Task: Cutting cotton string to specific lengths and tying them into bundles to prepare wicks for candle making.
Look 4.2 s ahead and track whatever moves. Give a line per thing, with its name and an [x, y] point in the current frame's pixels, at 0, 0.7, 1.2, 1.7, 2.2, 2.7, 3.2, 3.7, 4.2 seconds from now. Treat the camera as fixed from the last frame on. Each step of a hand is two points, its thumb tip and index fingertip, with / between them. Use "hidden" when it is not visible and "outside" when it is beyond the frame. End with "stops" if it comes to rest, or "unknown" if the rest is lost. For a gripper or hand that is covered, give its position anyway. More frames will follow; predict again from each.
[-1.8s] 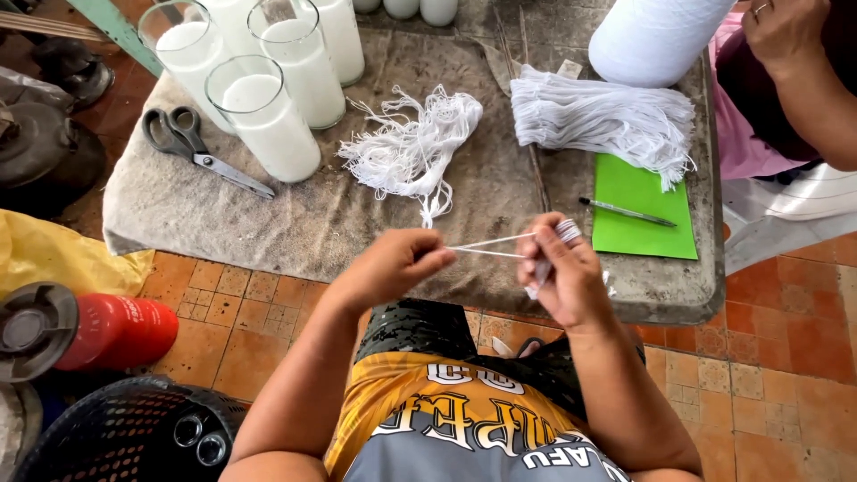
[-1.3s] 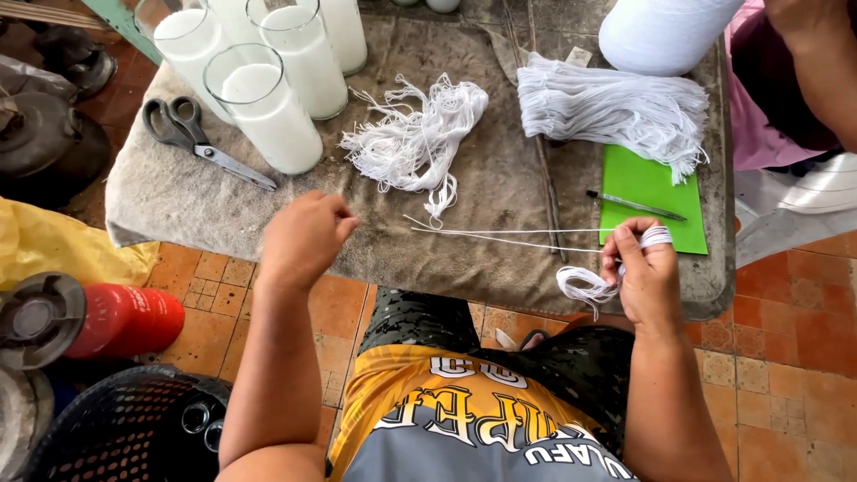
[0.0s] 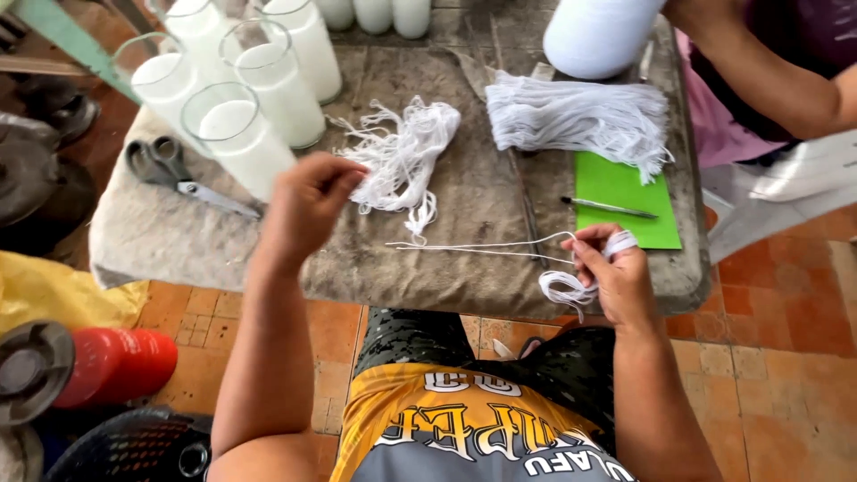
bundle of looped white wicks: [589, 268] [601, 266] [596, 268] [595, 268] [628, 250] [548, 282] [532, 275] [542, 262] [551, 261]
single white cotton string: [485, 246] [538, 247] [484, 248] [489, 248] [499, 225] [431, 267] [437, 270] [475, 253] [479, 254]
left hand: [363, 175]/[369, 169] [567, 225]/[566, 217] [384, 243]/[381, 240] [399, 249]/[394, 247] [375, 243]/[369, 235] [493, 263]/[494, 230] [494, 282]/[493, 277] [472, 255]/[475, 251] [478, 258]/[474, 252]
right hand: [574, 245]/[578, 237] [582, 242]/[587, 233] [580, 241]/[586, 228] [578, 244]/[585, 229] [622, 214]/[647, 205] [476, 256]/[491, 225] [489, 263]/[475, 267] [489, 251]/[487, 249] [495, 256]/[495, 261]

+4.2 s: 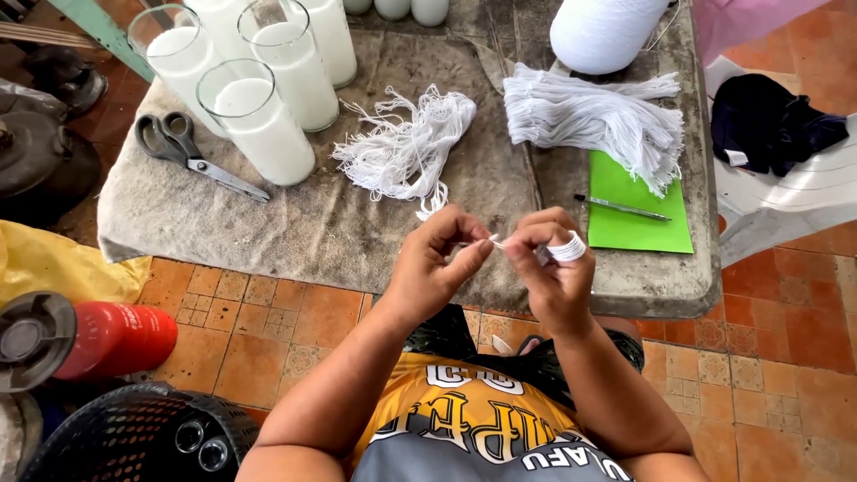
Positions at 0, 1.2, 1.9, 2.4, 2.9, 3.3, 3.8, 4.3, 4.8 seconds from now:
bundle of looped white wicks: [566, 252] [564, 262] [527, 256] [547, 249] [602, 262] [609, 262] [613, 264] [601, 263] [631, 256]
single white cotton string: hidden [450, 223] [456, 242] [473, 251] [483, 232] [516, 233] [518, 231] [486, 236] [509, 220]
left hand: [491, 245]/[488, 239] [476, 261]/[470, 255] [475, 250]/[480, 239] [477, 264]/[479, 251] [342, 217]/[349, 214] [411, 219]/[418, 212] [432, 229]/[428, 236] [395, 227]/[392, 226] [399, 225]/[392, 220]
right hand: [510, 244]/[509, 249] [498, 262]/[497, 245] [470, 263]/[471, 225] [494, 254]/[493, 250] [595, 228]/[592, 233] [619, 224]/[620, 222] [625, 227]/[627, 220] [581, 238]/[584, 231] [627, 229]/[647, 211]

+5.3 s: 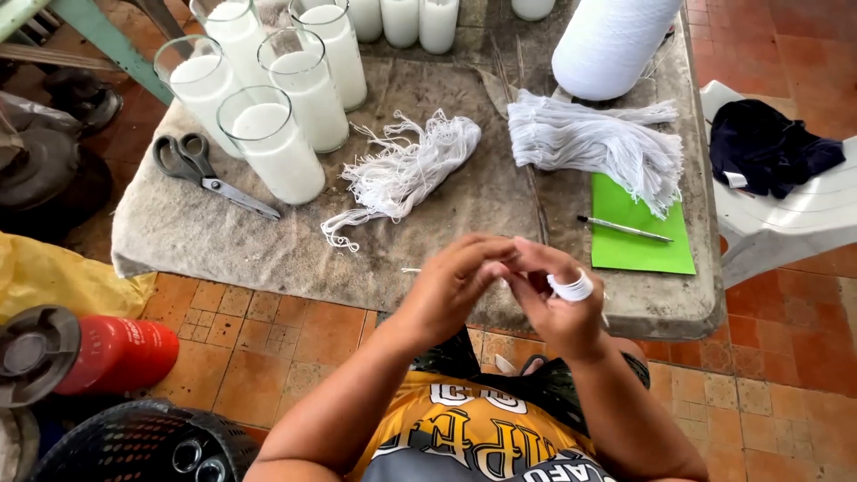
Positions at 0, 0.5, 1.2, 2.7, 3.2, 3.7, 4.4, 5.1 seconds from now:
bundle of looped white wicks: [570, 288] [588, 290] [539, 270] [516, 309] [727, 284] [600, 282] [608, 288] [605, 303]
single white cotton string: [489, 270] [508, 271] [494, 252] [497, 291] hidden hidden hidden hidden
single white cotton string: hidden hidden hidden hidden hidden [464, 242] [511, 253] [491, 248]
left hand: [506, 270]/[517, 251] [514, 277]/[510, 269] [491, 252]/[487, 248] [512, 284]/[511, 276] [424, 201]/[417, 190] [472, 292]/[468, 288] [454, 229]/[451, 222] [561, 324]/[572, 284]
right hand: [497, 273]/[510, 240] [516, 273]/[546, 239] [506, 265]/[507, 258] [474, 353]/[475, 344] [778, 270]/[758, 246] [550, 291]/[540, 261] [568, 278]/[571, 276] [542, 299]/[541, 294]

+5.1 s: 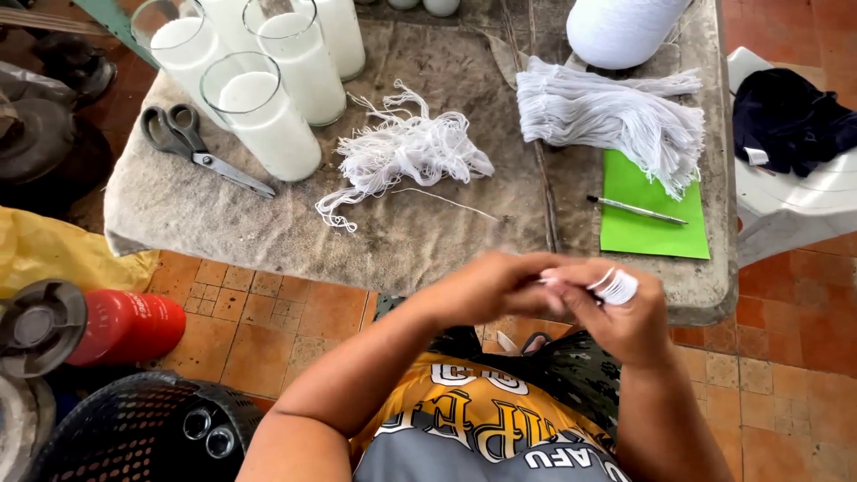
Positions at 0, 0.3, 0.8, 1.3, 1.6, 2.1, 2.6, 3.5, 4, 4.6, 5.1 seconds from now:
bundle of looped white wicks: [613, 287] [609, 270] [609, 271] [629, 273] [628, 275] [656, 265] [579, 261] [551, 244] [563, 244] [545, 267] [729, 272]
single white cotton string: [493, 228] [493, 252] [512, 251] [513, 234] [520, 243] [535, 223] [494, 242] [495, 224] [510, 235] [521, 253] hidden
left hand: [566, 309]/[579, 265] [404, 223]/[396, 242] [470, 237]/[462, 230] [409, 209]/[404, 211] [433, 226]/[429, 222] [418, 230]/[412, 224] [533, 251]/[533, 217] [498, 223]/[495, 213] [505, 241]/[502, 233] [518, 249]/[517, 236] [463, 163]/[462, 166]
right hand: [547, 282]/[545, 276] [575, 253]/[578, 253] [584, 255]/[582, 257] [645, 250]/[647, 260] [640, 250]/[640, 261] [671, 222]/[677, 227] [515, 234]/[515, 234] [519, 239]/[519, 237] [519, 229]/[531, 220] [547, 276]/[536, 288] outside/[839, 260]

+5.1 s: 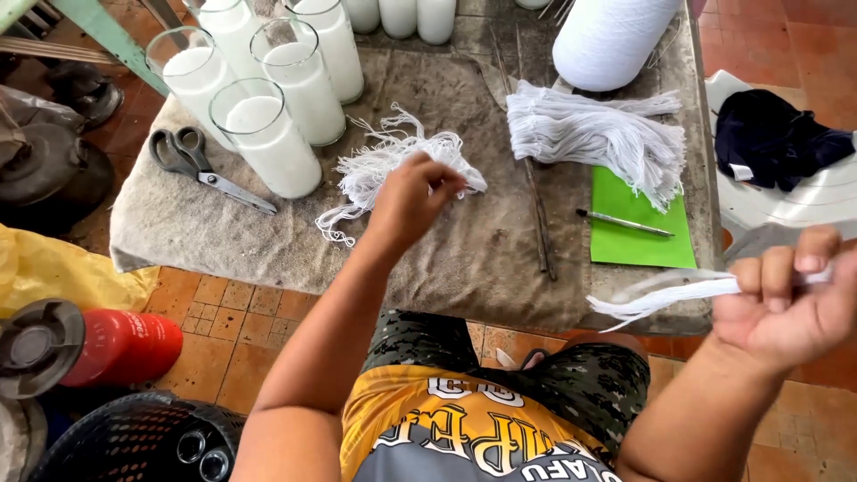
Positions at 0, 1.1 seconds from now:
bundle of looped white wicks: [716, 285] [619, 276]
left hand: [462, 183]/[461, 185] [467, 232]/[471, 234]
right hand: [851, 257]/[818, 273] [598, 261]/[590, 265]

